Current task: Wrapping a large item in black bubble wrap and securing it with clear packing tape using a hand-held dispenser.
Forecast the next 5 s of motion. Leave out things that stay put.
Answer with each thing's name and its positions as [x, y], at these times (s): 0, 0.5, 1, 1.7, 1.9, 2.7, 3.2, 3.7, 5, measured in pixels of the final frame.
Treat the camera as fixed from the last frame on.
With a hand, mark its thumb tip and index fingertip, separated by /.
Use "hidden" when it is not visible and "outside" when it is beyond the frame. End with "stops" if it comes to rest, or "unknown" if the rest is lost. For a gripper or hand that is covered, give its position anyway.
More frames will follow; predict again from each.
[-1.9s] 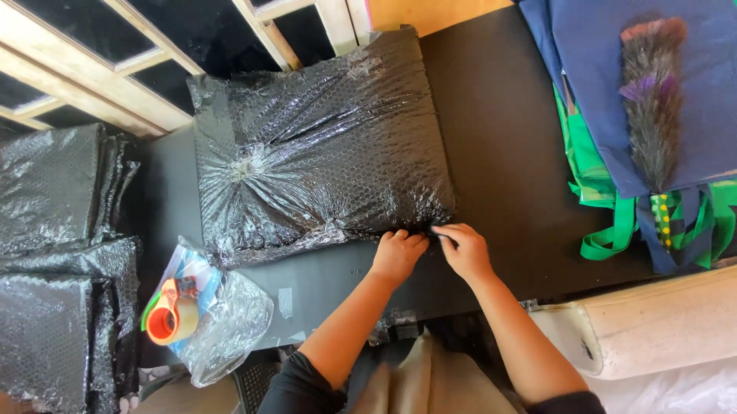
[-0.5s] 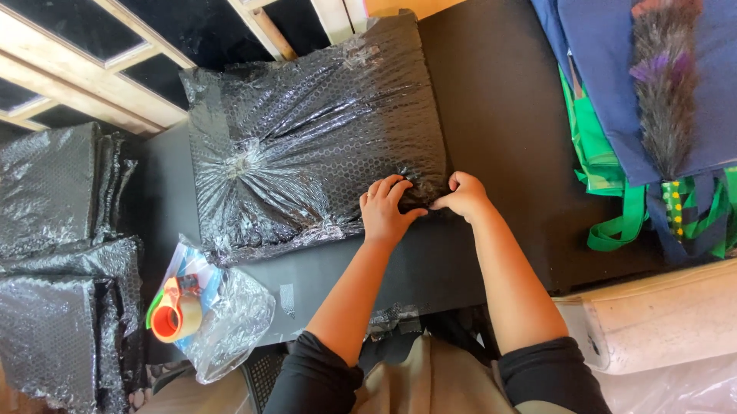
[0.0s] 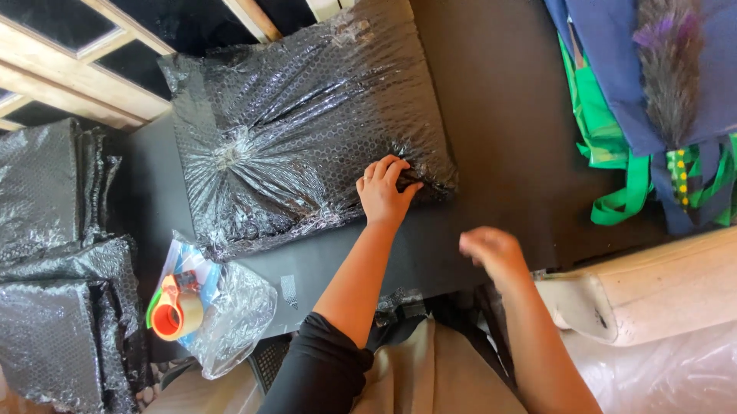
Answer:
large black bubble-wrapped package: [309, 129] [312, 136] [317, 131] [315, 124] [314, 127] [312, 127] [312, 132] [318, 127] [335, 205]
strip of clear tape: [409, 298] [414, 306] [433, 233] [440, 187] [436, 187] [431, 183] [435, 186] [437, 183] hidden
left hand: [419, 186]/[407, 168] [423, 185]/[410, 167] [424, 185]/[411, 166] [431, 185]/[412, 165] [426, 190]/[413, 166] [421, 177]/[410, 168] [422, 178]/[412, 169] [425, 196]/[417, 168] [338, 296]/[291, 289]
right hand: [460, 240]/[464, 240] [421, 310]/[424, 308] [441, 236]/[444, 229] [430, 186]/[439, 187] [431, 190]/[439, 188] [438, 194]/[442, 191] [434, 197]/[425, 199] [438, 229]/[435, 191] [496, 188]/[515, 168]

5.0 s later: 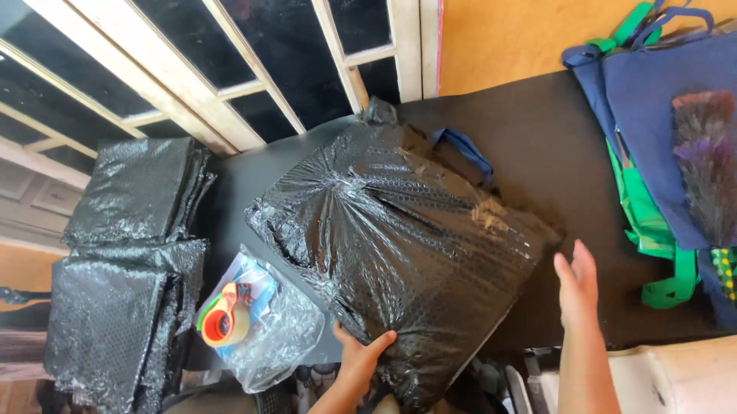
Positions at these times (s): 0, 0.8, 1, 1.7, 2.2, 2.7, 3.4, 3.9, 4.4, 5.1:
large black bubble-wrapped package: [397, 247] [449, 234] [415, 219] [394, 215] [407, 212] [407, 212] [400, 219] [400, 213] [404, 213] [407, 204]
left hand: [389, 333]/[339, 320] [240, 228]/[247, 220] [288, 273]/[274, 264] [380, 294]/[386, 277] [382, 272]/[379, 262] [368, 270]/[380, 252] [397, 312]/[404, 283] [394, 307]/[402, 278] [412, 315]/[409, 281] [401, 298]/[399, 290]
right hand: [553, 258]/[570, 243] [433, 340]/[427, 345] [327, 305]/[324, 308] [458, 329]/[448, 317] [458, 314]/[457, 304] [406, 214]/[413, 203] [473, 269]/[484, 247] [466, 268]/[480, 260] [437, 280]/[433, 268] [437, 278]/[431, 265]

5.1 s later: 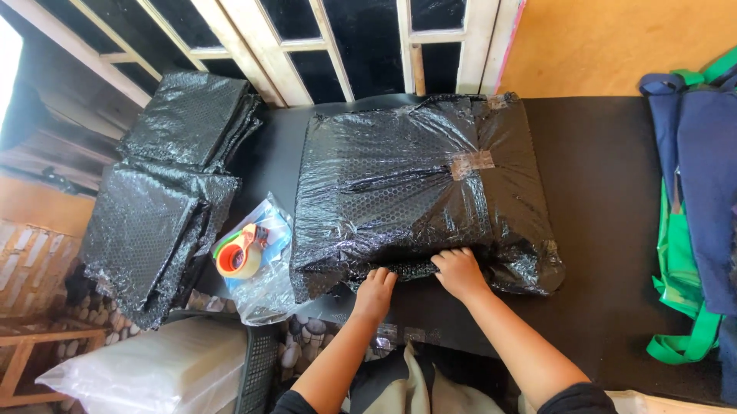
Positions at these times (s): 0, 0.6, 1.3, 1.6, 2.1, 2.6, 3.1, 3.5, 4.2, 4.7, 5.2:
strip of clear tape: [415, 336] [415, 336] [415, 336] [415, 336] [415, 336] [410, 353] [407, 280] [409, 256] [410, 247] [412, 251] hidden
left hand: [394, 284]/[395, 276] [392, 274]/[400, 255] [410, 254]/[403, 229] [405, 255]/[404, 233] [400, 252]/[398, 234] [402, 251]/[399, 233] [400, 253]/[397, 234] [400, 252]/[397, 232] [405, 251]/[394, 232] [403, 244]/[392, 233] [367, 242]/[364, 231]
right hand: [435, 275]/[432, 260] [432, 254]/[430, 254] [431, 245]/[438, 248] [433, 250]/[440, 250] [457, 330]/[464, 335] [417, 358]/[422, 358] [413, 287]/[422, 285] [413, 255]/[420, 253] [413, 251]/[420, 256] [416, 261]/[423, 269] [409, 264]/[412, 260]

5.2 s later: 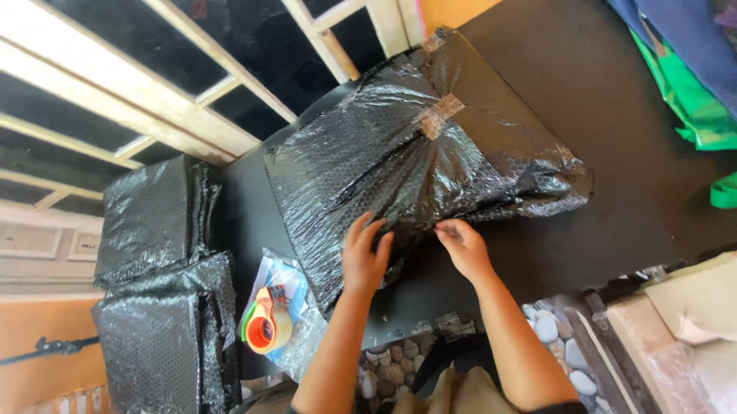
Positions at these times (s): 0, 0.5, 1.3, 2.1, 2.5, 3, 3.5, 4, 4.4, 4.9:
large black bubble-wrapped package: [412, 159] [417, 173] [410, 178] [412, 169] [406, 168] [407, 162] stops
strip of clear tape: [449, 323] [449, 323] [449, 323] [449, 323] [449, 323] [449, 323] [449, 323] [452, 324] [399, 321] [371, 271]
left hand: [387, 235]/[379, 226] [336, 318]/[322, 315] [337, 313]/[334, 301] [361, 289]/[360, 290] [351, 295]/[337, 288] [344, 283]/[350, 279] [348, 279]/[362, 266] stops
right hand: [437, 234]/[437, 229] [373, 301]/[365, 290] [388, 305]/[388, 306] [359, 275]/[358, 278] [352, 268]/[355, 267] [360, 271]/[359, 262] [465, 258]/[469, 250] [459, 327]/[464, 321] [411, 330]/[412, 323] [367, 277]/[372, 270]

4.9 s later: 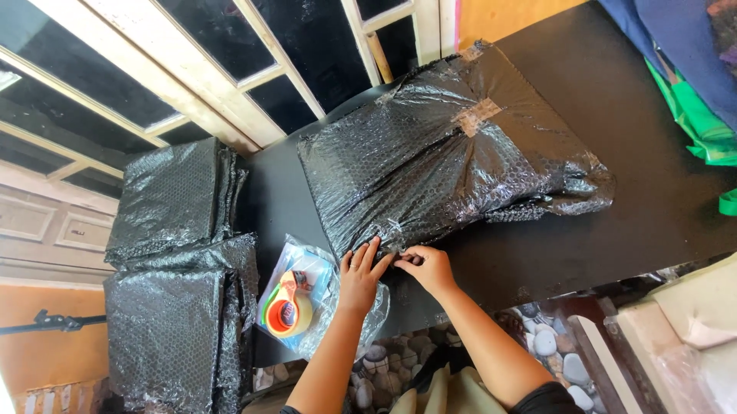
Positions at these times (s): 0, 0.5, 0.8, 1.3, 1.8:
strip of clear tape: [403, 258] [400, 256] [395, 255] [391, 247] [395, 245]
left hand: [377, 268]/[391, 255] [387, 272]/[393, 256] [394, 261]/[390, 259] [389, 252]/[374, 267] [384, 249]/[371, 262]
right hand: [397, 264]/[402, 257] [399, 255]/[406, 255] [399, 259]/[412, 258] [398, 253]/[420, 255] [404, 254]/[425, 257]

